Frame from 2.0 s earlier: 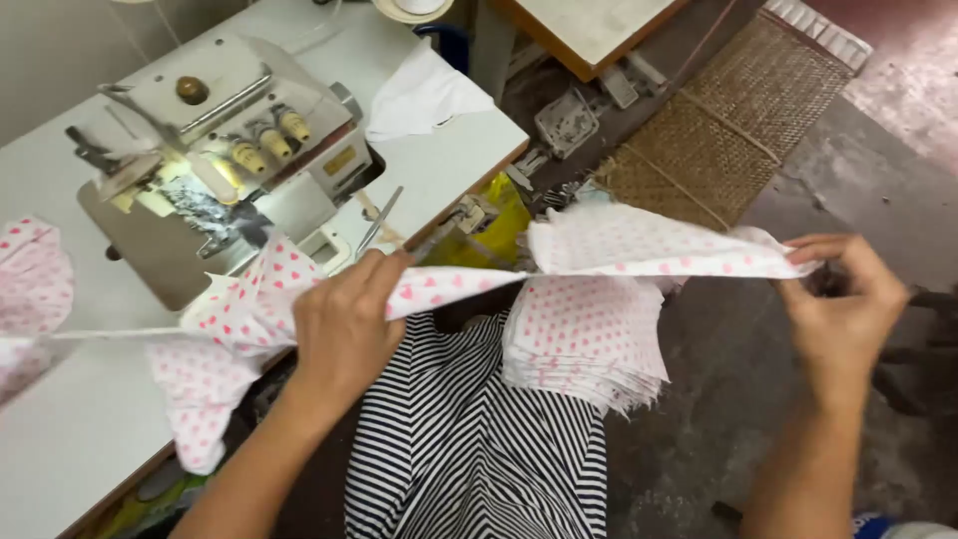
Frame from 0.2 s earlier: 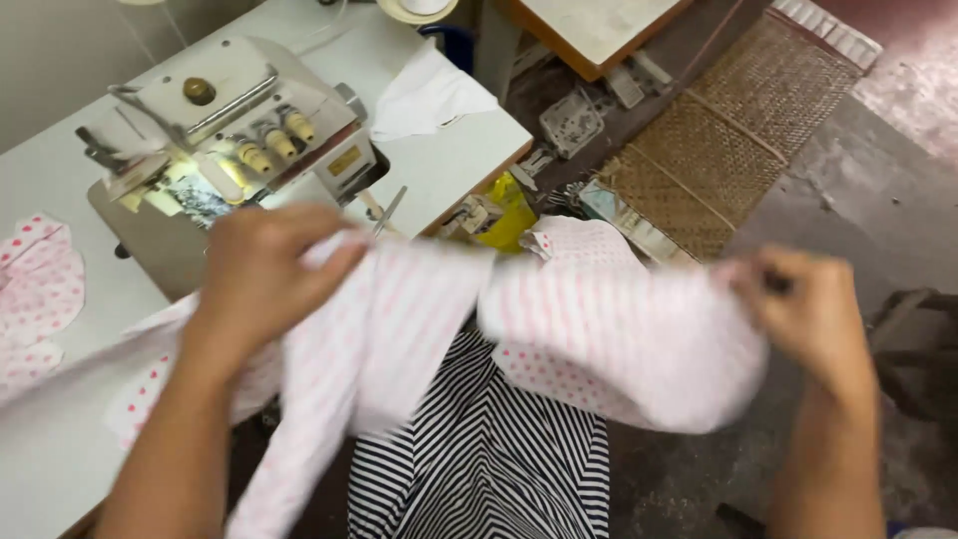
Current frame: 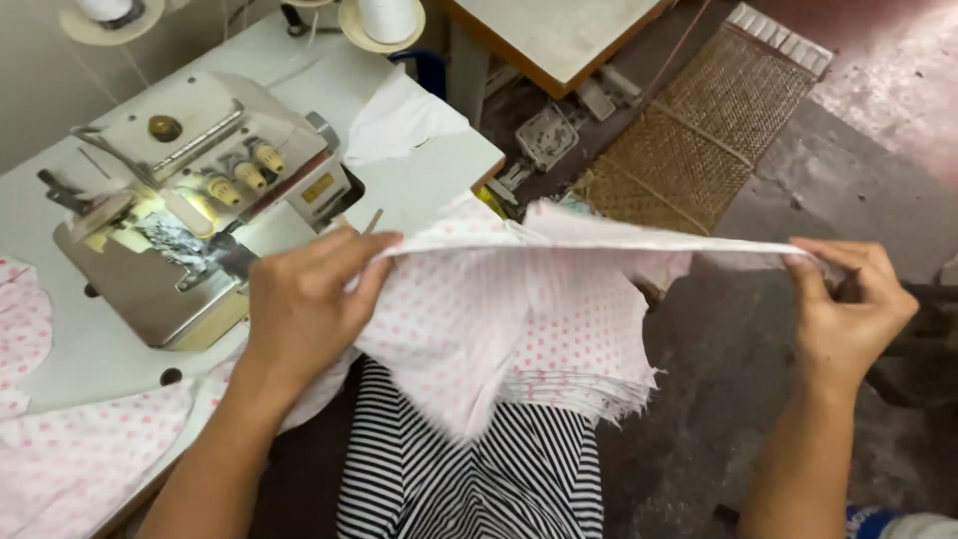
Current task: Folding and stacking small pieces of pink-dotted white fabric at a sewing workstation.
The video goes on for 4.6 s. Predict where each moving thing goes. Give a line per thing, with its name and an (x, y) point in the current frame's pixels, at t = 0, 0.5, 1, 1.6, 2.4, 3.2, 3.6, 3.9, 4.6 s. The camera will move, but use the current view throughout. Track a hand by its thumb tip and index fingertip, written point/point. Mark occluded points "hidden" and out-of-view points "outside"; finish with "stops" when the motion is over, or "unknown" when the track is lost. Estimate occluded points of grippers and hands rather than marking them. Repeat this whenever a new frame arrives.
pink-dotted white fabric piece: (644, 243) (573, 311) (573, 311) (573, 311) hidden hidden hidden hidden hidden
pink-dotted white fabric piece: (442, 314) (439, 394) (459, 409) (658, 242) (575, 316) (575, 316) hidden hidden hidden
pink-dotted white fabric piece: hidden (341, 367) (341, 367) (416, 289) (445, 397) (642, 244) (580, 297) (559, 272) (559, 272)
pink-dotted white fabric piece: hidden (91, 462) (91, 462) (91, 462) (91, 462) (424, 353) (452, 367) (459, 415) (598, 378)
pink-dotted white fabric piece: hidden hidden hidden hidden hidden hidden (327, 366) (327, 366) (349, 414)
small black thread snips: (841, 281) (678, 370) (525, 435) (844, 285) (514, 385) (805, 282) (681, 370) (550, 386) (715, 288)
left hand: (390, 251)/(400, 243) (450, 411)/(455, 407) (489, 456)/(493, 456) (389, 279)/(394, 276) (467, 428)/(470, 421) (387, 292)/(396, 291) (436, 403)/(442, 401) (449, 428)/(461, 422) (288, 364)/(310, 327)
right hand: (795, 244)/(803, 241) (664, 365)/(682, 359) (501, 479)/(462, 439) (795, 249)/(802, 249) (505, 382)/(498, 376) (768, 245)/(773, 247) (652, 367)/(658, 370) (529, 384)/(525, 370) (696, 288)/(676, 274)

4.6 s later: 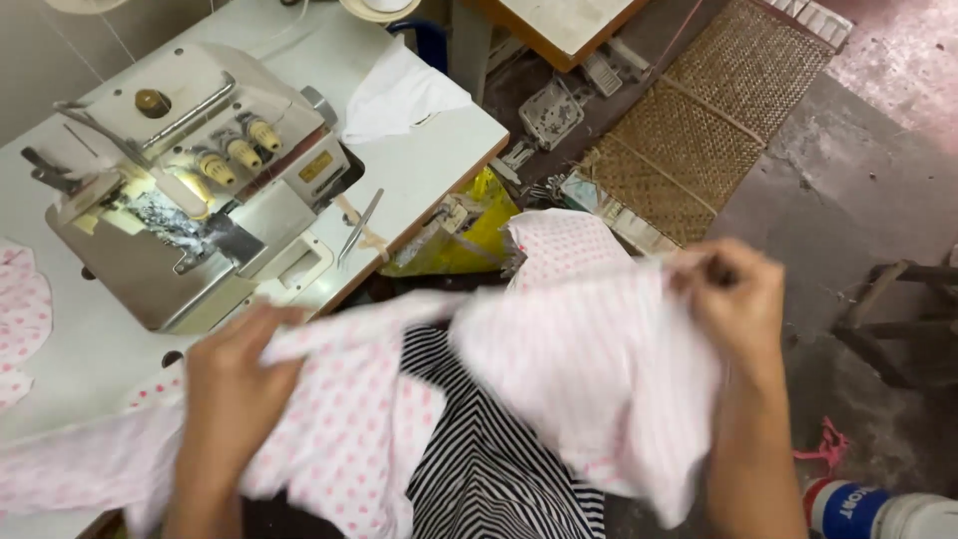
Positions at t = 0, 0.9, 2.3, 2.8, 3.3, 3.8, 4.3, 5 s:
pink-dotted white fabric piece: (599, 367) (571, 292) hidden hidden hidden hidden hidden hidden
pink-dotted white fabric piece: (344, 412) (469, 414) (564, 302) (564, 302) (564, 302) (564, 302) hidden hidden
pink-dotted white fabric piece: hidden (347, 385) (453, 404) (494, 469) (728, 331) (635, 238) (559, 309) (559, 309)
pink-dotted white fabric piece: hidden hidden (362, 355) (362, 355) (486, 453) (416, 283) (423, 367) (458, 469)
small black thread snips: (718, 273) (533, 375) (648, 343) (570, 443) (878, 362) (820, 220) (721, 309) (583, 432)
left hand: (283, 359)/(304, 321) (461, 427)/(469, 417) (446, 418)/(453, 405) (482, 466)/(481, 441) (489, 480)/(444, 480) (392, 239)/(395, 236) (452, 399)/(449, 403) (435, 476)/(409, 467)
right hand: (699, 274)/(679, 260) (520, 376)/(513, 364) (631, 336)/(633, 326) (540, 476)/(564, 465) (795, 365)/(823, 376) (761, 201)/(790, 207) (669, 365)/(685, 373) (552, 468)/(556, 460)

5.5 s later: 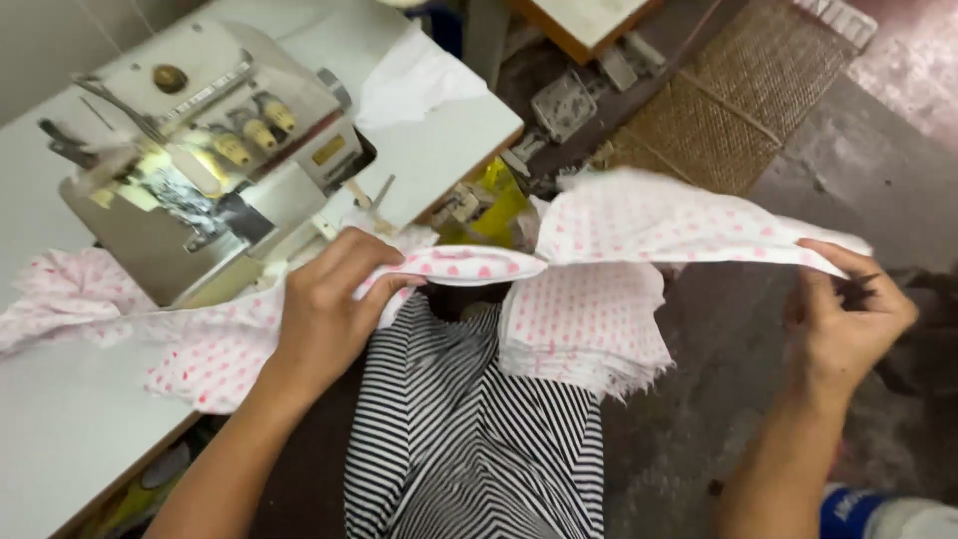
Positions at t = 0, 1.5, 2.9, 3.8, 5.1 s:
pink-dotted white fabric piece: (674, 225) (572, 261) hidden hidden hidden
pink-dotted white fabric piece: (449, 266) (560, 383) (580, 281) hidden hidden
pink-dotted white fabric piece: hidden (230, 390) (438, 393) (611, 247) (596, 302)
pink-dotted white fabric piece: hidden hidden (281, 393) (462, 315) (678, 206)
pink-dotted white fabric piece: hidden hidden hidden (234, 359) (446, 274)
small black thread snips: (853, 287) (685, 428) (518, 400) (730, 330) (850, 274)
left hand: (415, 276)/(399, 263) (211, 422)/(198, 433) (468, 434)/(479, 424) (448, 345)/(446, 341) (429, 288)/(402, 274)
right hand: (802, 264)/(807, 244) (629, 472)/(624, 465) (494, 443)/(509, 421) (699, 309)/(711, 311) (810, 252)/(818, 252)

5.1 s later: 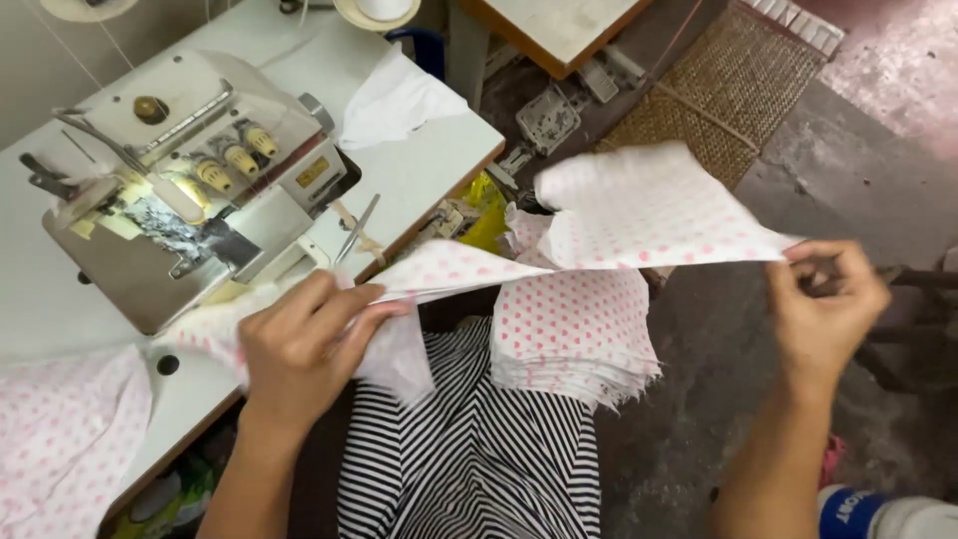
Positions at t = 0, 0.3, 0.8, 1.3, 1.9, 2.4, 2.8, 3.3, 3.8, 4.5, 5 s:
pink-dotted white fabric piece: (651, 217) (591, 274) (553, 305) (553, 305) (553, 305) (553, 305) hidden hidden hidden hidden hidden
pink-dotted white fabric piece: (427, 292) (430, 340) (429, 406) (534, 434) (667, 444) (655, 244) (572, 294) (572, 294) hidden hidden hidden
pink-dotted white fabric piece: hidden (259, 359) (259, 359) (254, 460) (351, 475) (465, 290) (441, 379) (437, 453) (622, 279) (567, 289) (567, 289)
pink-dotted white fabric piece: hidden hidden hidden hidden hidden hidden (288, 379) (288, 379) (383, 316) (436, 408) (578, 418)
pink-dotted white fabric piece: hidden hidden hidden hidden hidden hidden hidden hidden hidden (275, 399) (335, 453)
small black thread snips: (820, 277) (687, 336) (518, 367) (647, 421) (735, 356) (791, 315) (655, 348) (527, 457) (827, 296) (518, 369) (704, 360)
left hand: (407, 307)/(379, 293) (435, 371)/(431, 372) (454, 437)/(455, 436) (239, 454)/(274, 422) (365, 501)/(332, 515) (424, 302)/(419, 292) (434, 409)/(439, 406) (448, 498)/(447, 496) (367, 281)/(364, 284) (470, 427)/(475, 420) (294, 415)/(307, 405)
right hand: (782, 257)/(789, 256) (671, 334)/(673, 330) (490, 370)/(483, 367) (633, 474)/(639, 468) (737, 370)/(738, 371) (747, 290)/(756, 278) (649, 345)/(649, 335) (506, 504)/(517, 487) (780, 253)/(796, 259) (504, 368)/(497, 362) (665, 383)/(666, 369)

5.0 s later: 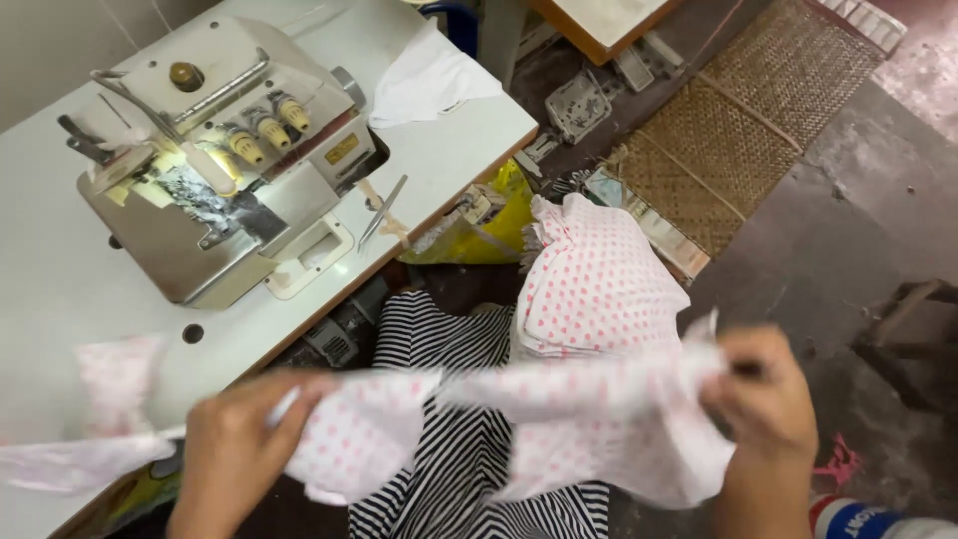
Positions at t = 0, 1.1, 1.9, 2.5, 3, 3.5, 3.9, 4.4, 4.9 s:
pink-dotted white fabric piece: (614, 419) (603, 304) (603, 304) hidden hidden hidden hidden hidden hidden
pink-dotted white fabric piece: (359, 431) (468, 388) (708, 193) (607, 287) (607, 287) (607, 287) hidden hidden hidden
pink-dotted white fabric piece: hidden (310, 400) (487, 263) (485, 387) (587, 456) (661, 228) (603, 300) stops
pink-dotted white fabric piece: hidden hidden hidden (342, 393) (373, 438) (447, 298) (476, 386) (490, 443) (713, 254)
pink-dotted white fabric piece: hidden hidden hidden hidden hidden hidden (339, 374) (339, 374) (415, 288)
small black thread snips: (745, 368) (543, 363) (855, 322) (546, 354) (759, 433) (799, 328) (672, 344) (572, 442) (902, 290)
left hand: (322, 391)/(334, 382) (497, 434)/(495, 427) (450, 272)/(455, 265) (486, 411)/(496, 396) (366, 450)/(374, 430) (443, 298)/(441, 306) (468, 398)/(475, 383) (466, 480)/(482, 432) (376, 255)/(366, 261)
right hand: (702, 389)/(702, 375) (512, 366)/(504, 363) (828, 289)/(821, 297) (536, 354)/(531, 343) (732, 471)/(727, 472) (761, 299)/(772, 301) (661, 337)/(660, 313) (539, 464)/(553, 467) (847, 231)/(864, 233)

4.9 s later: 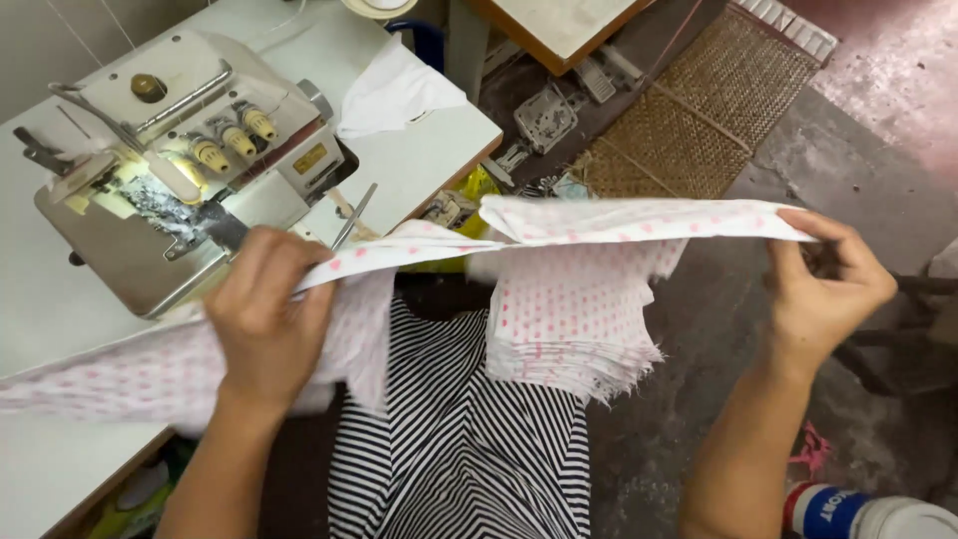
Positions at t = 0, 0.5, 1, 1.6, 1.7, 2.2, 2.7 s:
pink-dotted white fabric piece: (636, 222) (525, 289) (525, 289) (525, 289) (525, 289) hidden hidden
pink-dotted white fabric piece: (374, 277) (456, 382) (440, 429) (645, 206) (611, 203) (558, 280) (558, 280)
pink-dotted white fabric piece: hidden (267, 383) (267, 383) (372, 293) (427, 285) (450, 380) (442, 428)
pink-dotted white fabric piece: hidden hidden hidden hidden hidden (169, 380) (222, 407)
small black thread snips: (823, 260) (678, 324) (515, 422) (807, 262) (752, 277) (533, 355) (579, 395)
left hand: (336, 250)/(326, 256) (444, 388)/(447, 393) (468, 437)/(478, 432) (361, 267)/(364, 264) (422, 308)/(428, 296) (451, 385)/(449, 392) (243, 437)/(267, 409)
right hand: (774, 210)/(788, 212) (667, 317)/(671, 310) (496, 471)/(465, 434) (754, 226)/(755, 208) (711, 257)/(719, 244) (518, 358)/(517, 340) (546, 438)/(571, 421)

